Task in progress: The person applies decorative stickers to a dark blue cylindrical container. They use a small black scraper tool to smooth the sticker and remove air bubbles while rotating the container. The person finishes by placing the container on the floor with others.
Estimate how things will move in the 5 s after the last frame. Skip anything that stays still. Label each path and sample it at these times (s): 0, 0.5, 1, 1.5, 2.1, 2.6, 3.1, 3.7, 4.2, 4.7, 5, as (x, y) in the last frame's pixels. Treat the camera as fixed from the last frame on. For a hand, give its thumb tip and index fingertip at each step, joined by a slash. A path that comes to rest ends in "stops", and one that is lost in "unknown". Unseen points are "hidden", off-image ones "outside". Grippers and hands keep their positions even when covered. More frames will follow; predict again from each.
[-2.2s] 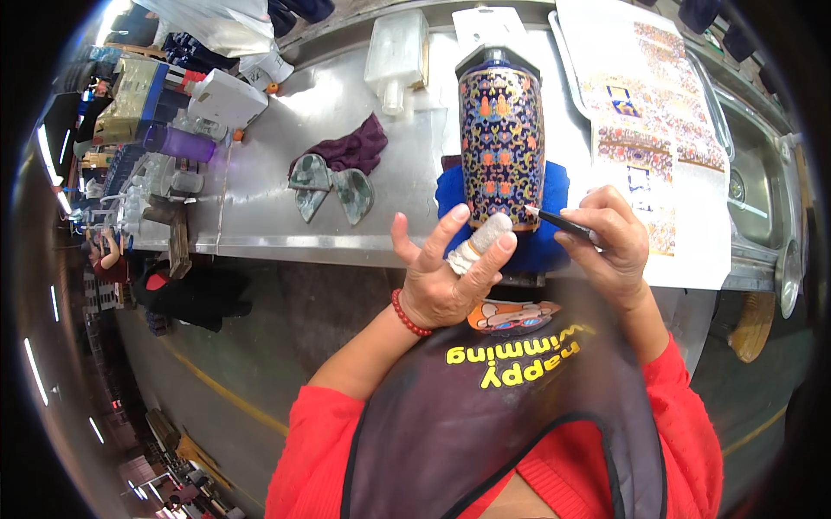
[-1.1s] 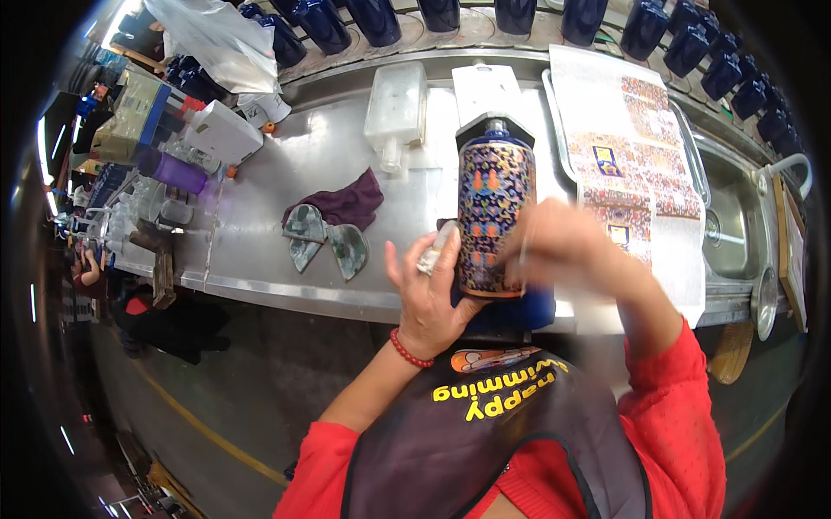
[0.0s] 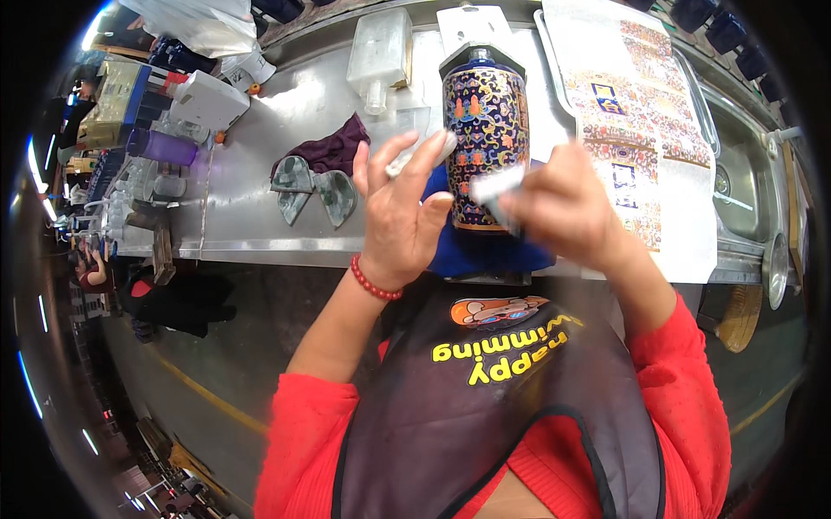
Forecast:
small black scraper: (500, 189) (521, 242) (508, 284) (546, 220) (544, 212) (545, 211) (547, 211) (546, 211) (548, 212) (563, 212) (564, 218)
left hand: (459, 199)/(448, 141) (493, 230)/(461, 154) (495, 236)/(443, 155) (482, 238)/(437, 163) (476, 261)/(500, 240) (473, 267)/(495, 241) (471, 228)/(435, 178) (465, 219)/(444, 173) (467, 223)/(435, 175) (479, 246)/(510, 221) (471, 230)/(462, 180)
right hand: (520, 218)/(510, 209) (532, 249)/(528, 228) (537, 262)/(529, 250) (539, 233)/(539, 213) (540, 209)/(543, 201) (540, 207)/(542, 200) (542, 206)/(545, 201) (544, 204)/(547, 202) (544, 208)/(546, 204) (565, 204)/(562, 192) (565, 212)/(561, 197)

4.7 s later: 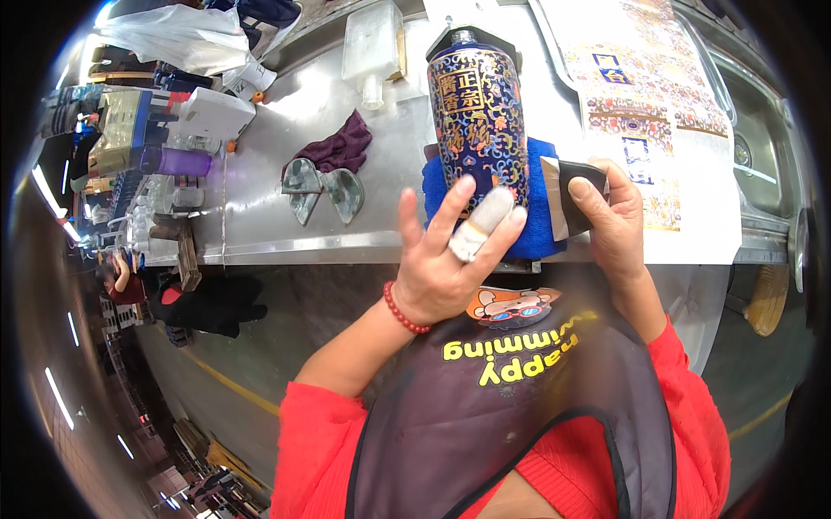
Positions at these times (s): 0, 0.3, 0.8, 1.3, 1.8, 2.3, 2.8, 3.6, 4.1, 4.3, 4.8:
dark blue bottle with ornate sticker: (478, 127) (480, 130) (479, 127) (481, 128) (482, 130) (483, 130) (499, 137) (479, 187) (476, 201) stops
small black scraper: (570, 193) (571, 199) (554, 206) (554, 202) (560, 201) (507, 212) (570, 112) (542, 178) (583, 160) (553, 201) (531, 98)
left hand: (485, 234)/(512, 207) (476, 218)/(457, 168) (480, 236)/(500, 209) (478, 241)/(502, 223) (483, 235)/(496, 199) (446, 134)/(445, 83) (454, 35)/(501, 53) (463, 81)/(473, 89) (464, 82)/(434, 97) (484, 85)/(427, 101) (467, 77)/(430, 96)
right hand: (571, 185)/(567, 172) (571, 193)/(567, 177) (551, 198)/(553, 194) (551, 193)/(553, 192) (554, 196)/(554, 195) (515, 208)/(508, 186) (552, 101)/(554, 91) (544, 163)/(543, 140) (574, 154)/(572, 137) (557, 198)/(557, 172) (519, 122)/(520, 104)

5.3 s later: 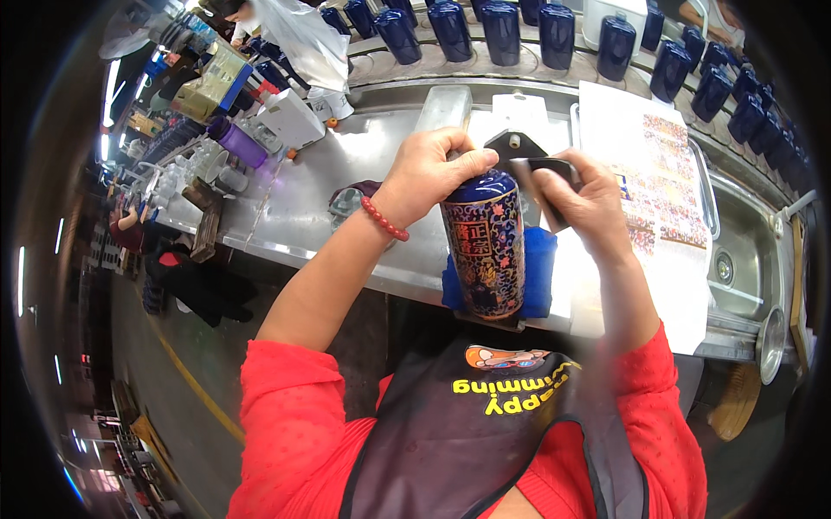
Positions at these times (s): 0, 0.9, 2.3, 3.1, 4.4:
dark blue bottle with ornate sticker: (486, 244) (281, 336) (346, 457) hidden hidden
small black scraper: (545, 182) (584, 199) (469, 168) (541, 53) (556, 224)
plain dark blue bottle: hidden hidden hidden (511, 2) (511, 233)
left hand: (496, 159)/(476, 169) (220, 315)/(215, 317) (340, 455)/(342, 464) (361, 358)/(350, 351) (502, 186)/(516, 186)
right hand: (530, 182)/(527, 178) (583, 166)/(556, 147) (451, 153)/(439, 146) (503, 25)/(517, 16) (540, 167)/(527, 180)

